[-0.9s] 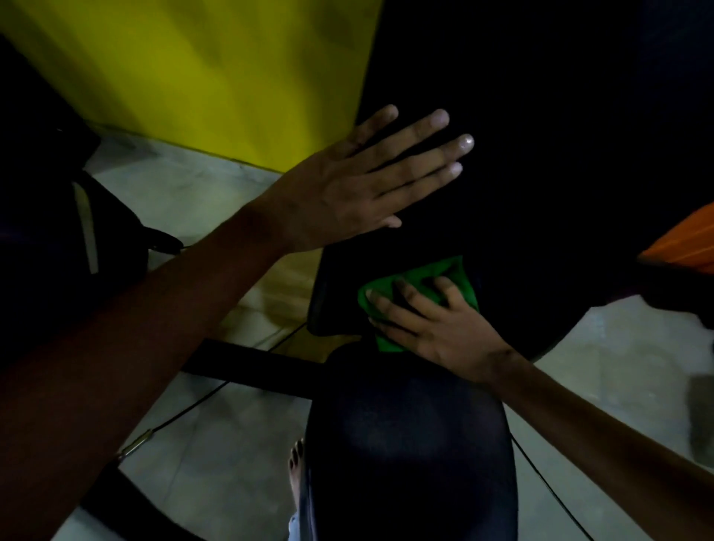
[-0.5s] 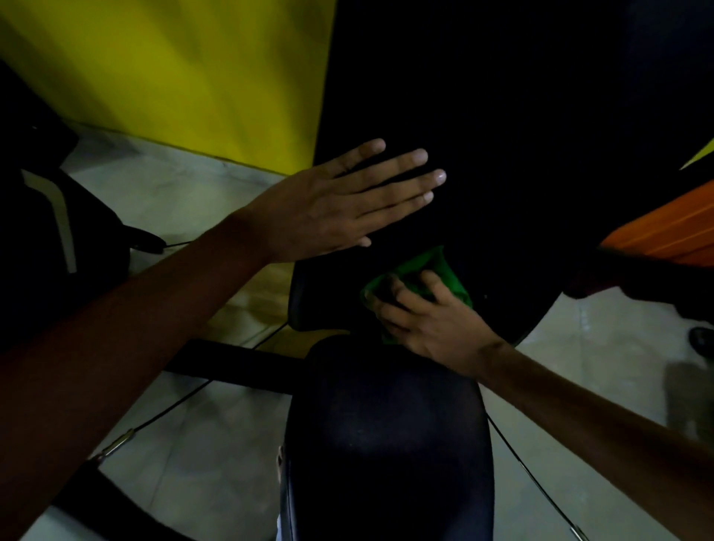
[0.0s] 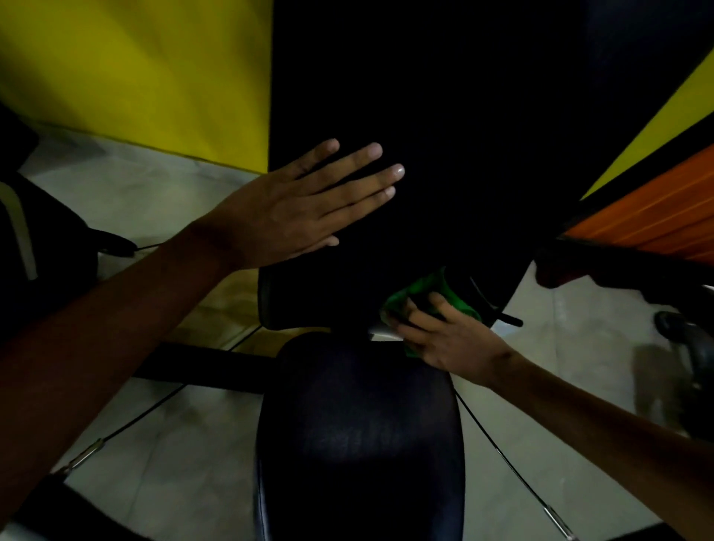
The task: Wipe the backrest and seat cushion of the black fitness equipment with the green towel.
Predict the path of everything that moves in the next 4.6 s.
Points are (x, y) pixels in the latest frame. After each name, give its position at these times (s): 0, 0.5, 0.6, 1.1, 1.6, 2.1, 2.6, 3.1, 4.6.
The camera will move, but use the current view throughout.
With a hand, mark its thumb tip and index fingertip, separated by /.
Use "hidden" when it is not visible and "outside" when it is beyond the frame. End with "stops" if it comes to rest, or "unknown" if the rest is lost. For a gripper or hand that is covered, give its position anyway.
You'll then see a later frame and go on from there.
green and black towel: (428, 303) (477, 322) (466, 315) (311, 292) (368, 308) outside hidden hidden hidden
left hand: (340, 224)/(390, 174) (340, 223)/(398, 181) (337, 223)/(397, 181) (336, 220)/(395, 182) (340, 214)/(376, 171) unknown
right hand: (444, 352)/(431, 344) (466, 365)/(451, 357) (454, 367)/(451, 363) (282, 345)/(281, 338) (372, 341)/(347, 306) unknown

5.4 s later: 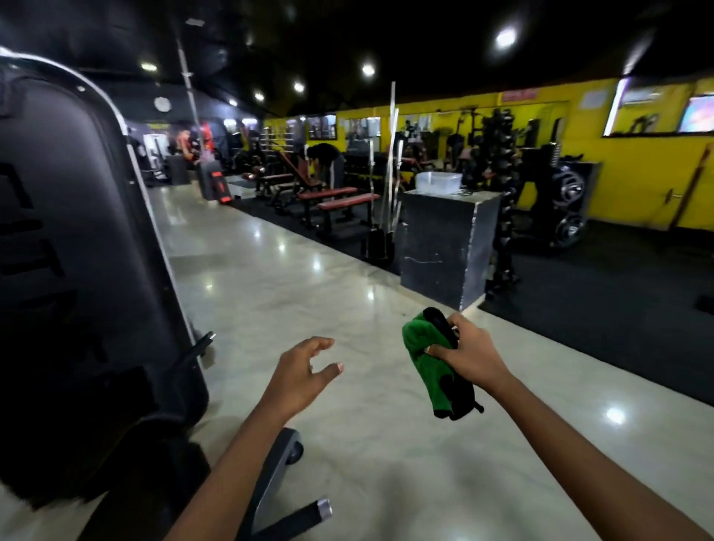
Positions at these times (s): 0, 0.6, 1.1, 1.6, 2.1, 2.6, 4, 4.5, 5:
green and black towel: (438, 365) (511, 331) (599, 302) (574, 259) (483, 219) (449, 195) (441, 160) (443, 170) (438, 181)
left hand: (340, 362)/(333, 339) (430, 309)/(425, 292) (533, 280)/(527, 264) (516, 248)/(510, 238) (447, 215)/(443, 209) (425, 195)/(422, 191) (424, 161)/(424, 158) (433, 164)/(434, 163) (434, 170)/(437, 169)
right hand: (422, 348)/(438, 331) (504, 311)/(521, 307) (606, 281)/(610, 281) (571, 247)/(584, 243) (480, 208)/(487, 206) (448, 189)/(454, 186) (441, 155)/(447, 155) (444, 166)/(449, 164) (445, 172)/(447, 171)

